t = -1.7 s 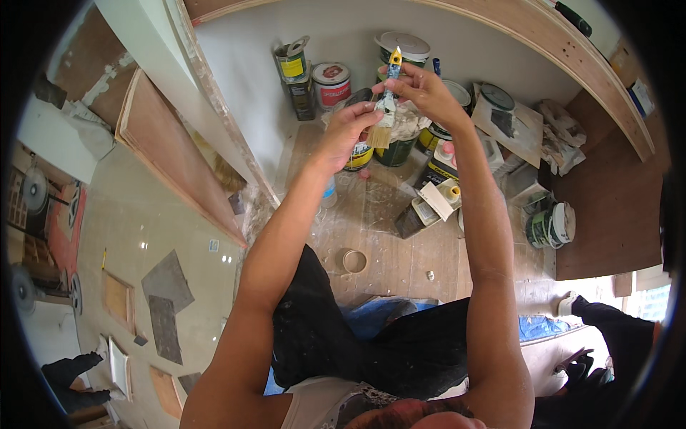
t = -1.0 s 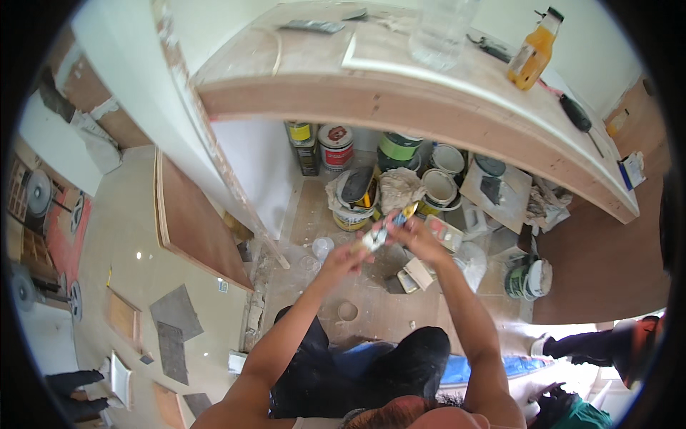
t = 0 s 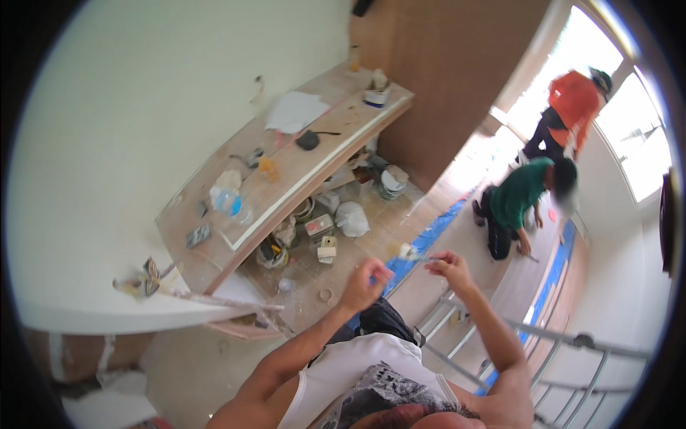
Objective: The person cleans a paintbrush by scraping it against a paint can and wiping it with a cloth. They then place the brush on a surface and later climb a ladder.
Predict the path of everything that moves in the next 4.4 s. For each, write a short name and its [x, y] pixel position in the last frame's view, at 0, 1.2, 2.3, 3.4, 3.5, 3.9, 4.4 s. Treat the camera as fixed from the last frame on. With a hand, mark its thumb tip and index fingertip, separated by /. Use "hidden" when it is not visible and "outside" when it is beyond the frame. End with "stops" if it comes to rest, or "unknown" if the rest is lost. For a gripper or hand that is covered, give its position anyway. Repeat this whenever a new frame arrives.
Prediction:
paintbrush with yellow and blue handle: [412, 254] [392, 284] [404, 365] [483, 418] [492, 419] [513, 401] [540, 373]
left hand: [393, 283]/[389, 279] outside [352, 323]/[353, 329] [484, 427]/outside [491, 428]/outside [512, 409]/[515, 403] [545, 377]/[539, 379]
right hand: [430, 265]/[429, 259] [416, 293]/[408, 281] [392, 376]/[396, 369] outside outside outside outside

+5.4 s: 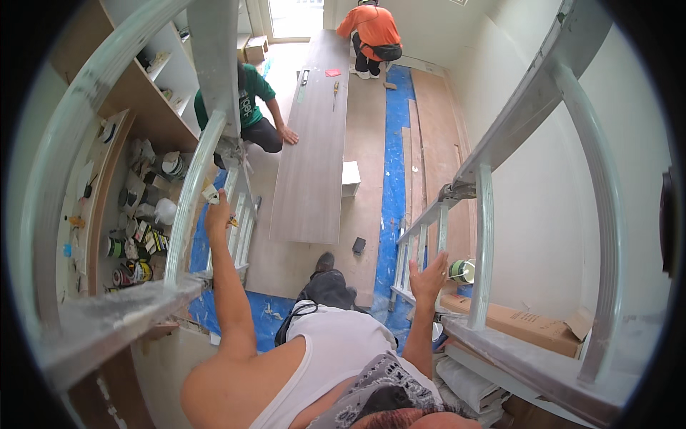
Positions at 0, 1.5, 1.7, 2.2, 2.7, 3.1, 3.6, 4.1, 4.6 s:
paintbrush with yellow and blue handle: [217, 202] [191, 223] [180, 252] [202, 345] [259, 378] [280, 385] [309, 395] [314, 391] [311, 397]
aluminium folding ladder: [332, 220] [327, 265] [329, 272] [358, 304] [378, 308] [385, 308] [395, 309] [401, 318] [392, 327]
left hand: [222, 190]/[218, 201] [200, 206]/[207, 232] [187, 232]/[198, 256] [203, 326]/[217, 333] [251, 366]/[269, 371] [274, 374]/[281, 372] [300, 385]/[311, 383] [305, 384]/[320, 379] [306, 389]/[320, 381]
right hand: [414, 261]/[443, 250] [441, 221]/[435, 246] [443, 219]/[440, 243] [450, 218]/[451, 236] [450, 221]/[452, 235] [449, 223]/[452, 234] [440, 225]/[446, 235] [429, 222]/[434, 227] [429, 224]/[433, 220]

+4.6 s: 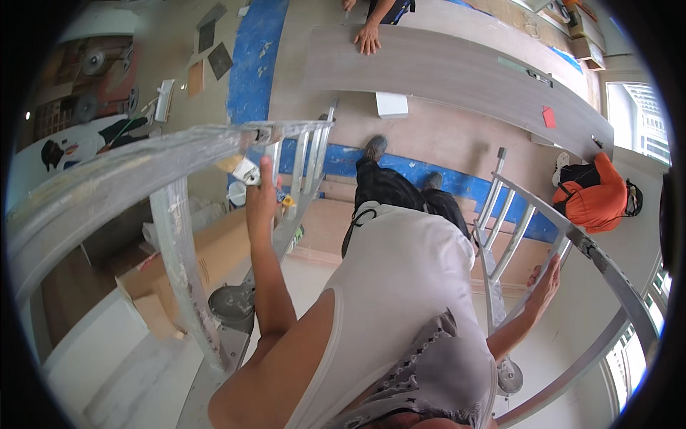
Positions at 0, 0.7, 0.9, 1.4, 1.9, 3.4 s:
paintbrush with yellow and blue handle: [253, 177] [264, 191] [264, 189] [270, 164] [266, 175] [329, 144]
aluminium folding ladder: [391, 241] [414, 236] [411, 243] [440, 240] [437, 247] [474, 188]
left hand: [274, 164]/[282, 179] [277, 169]/[286, 190] [272, 172]/[280, 192] [285, 149]/[286, 163] [282, 156]/[289, 171] [324, 150]/[303, 134]
right hand: [563, 256]/[551, 254] [568, 243]/[554, 244] [563, 246]/[550, 248] [564, 248]/[548, 253] [566, 241]/[551, 249] [547, 243]/[571, 245]

